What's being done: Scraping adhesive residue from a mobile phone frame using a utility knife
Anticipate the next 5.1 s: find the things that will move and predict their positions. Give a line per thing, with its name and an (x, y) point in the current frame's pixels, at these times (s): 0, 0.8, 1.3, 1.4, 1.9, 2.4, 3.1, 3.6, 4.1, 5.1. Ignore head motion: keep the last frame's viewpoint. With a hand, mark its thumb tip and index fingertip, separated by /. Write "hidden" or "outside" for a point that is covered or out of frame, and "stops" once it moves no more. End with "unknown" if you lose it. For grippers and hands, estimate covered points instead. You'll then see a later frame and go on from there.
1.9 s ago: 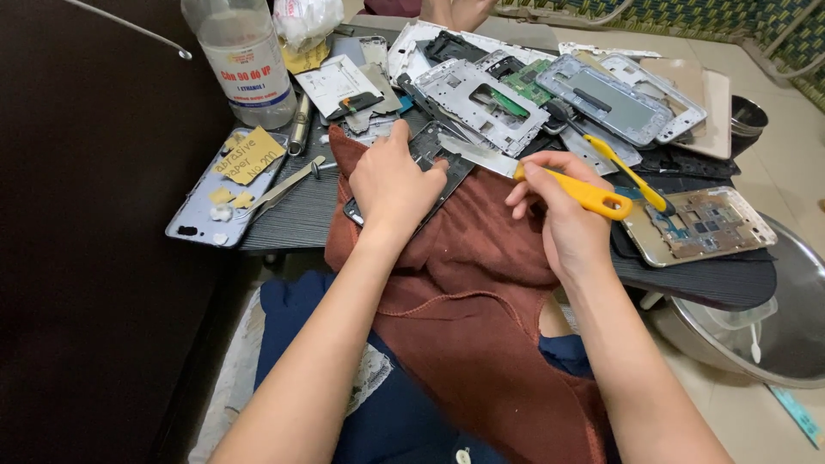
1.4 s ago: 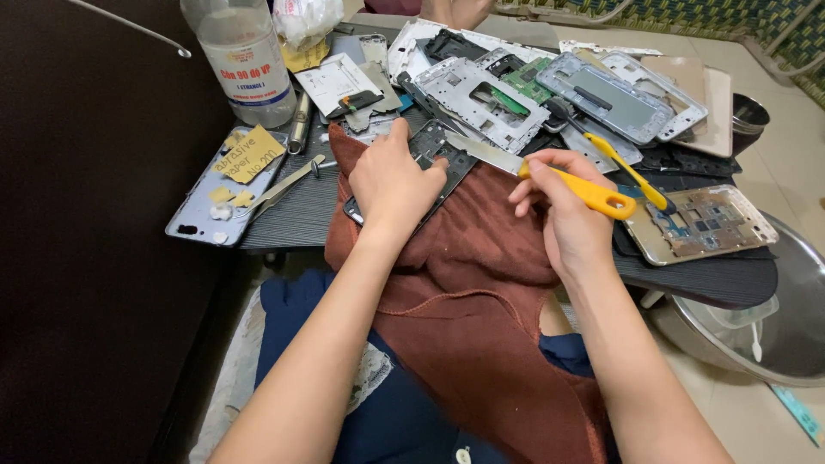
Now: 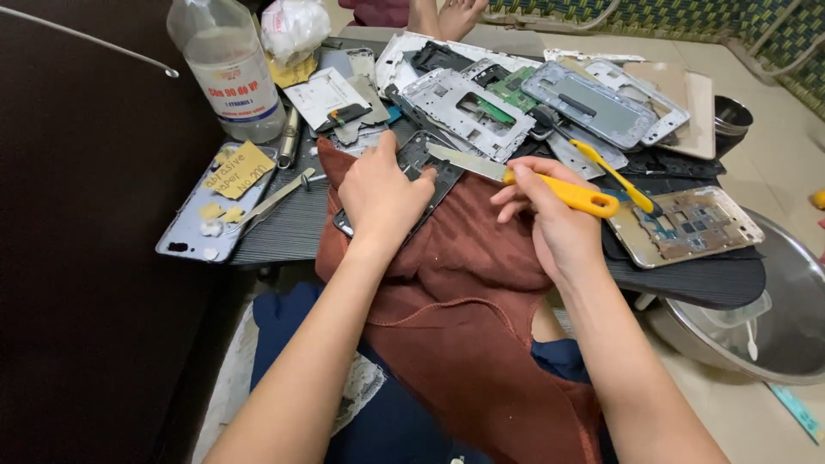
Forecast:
right hand: (522, 166)/(516, 157) (519, 166)/(513, 164) (508, 172)/(509, 157) (515, 168)/(510, 161) (507, 173)/(508, 158) (519, 165)/(513, 169) (519, 164)/(514, 166) (519, 163)/(514, 165) (503, 173)/(505, 157) (511, 166)/(508, 159)

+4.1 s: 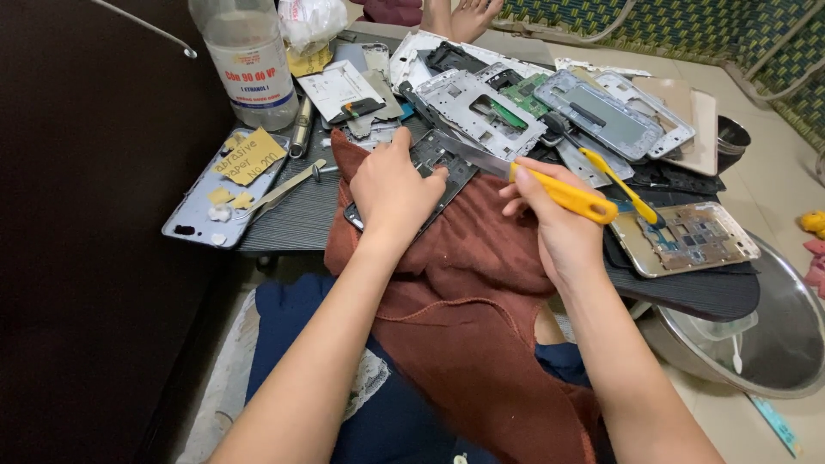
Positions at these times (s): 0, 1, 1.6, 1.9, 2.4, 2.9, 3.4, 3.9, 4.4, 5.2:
right hand: (519, 173)/(520, 157) (526, 166)/(522, 159) (512, 172)/(514, 158) (530, 165)/(523, 165) (531, 168)/(525, 166) (540, 166)/(530, 165) (530, 166)/(525, 164) (517, 171)/(517, 163) (536, 166)/(529, 165) (514, 173)/(515, 161)

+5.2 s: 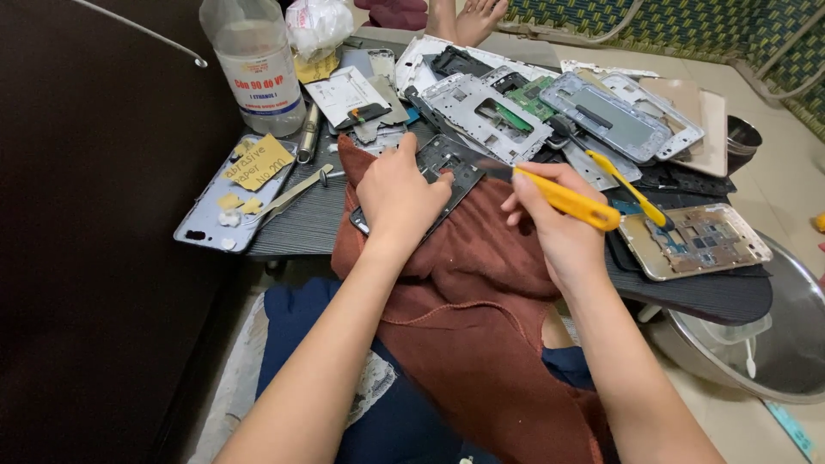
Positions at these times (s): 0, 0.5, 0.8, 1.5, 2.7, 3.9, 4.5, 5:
right hand: (518, 177)/(519, 165) (514, 177)/(515, 165) (527, 172)/(524, 168) (536, 167)/(531, 168) (503, 190)/(509, 173) (542, 171)/(534, 168) (524, 173)/(523, 169) (499, 188)/(505, 171)

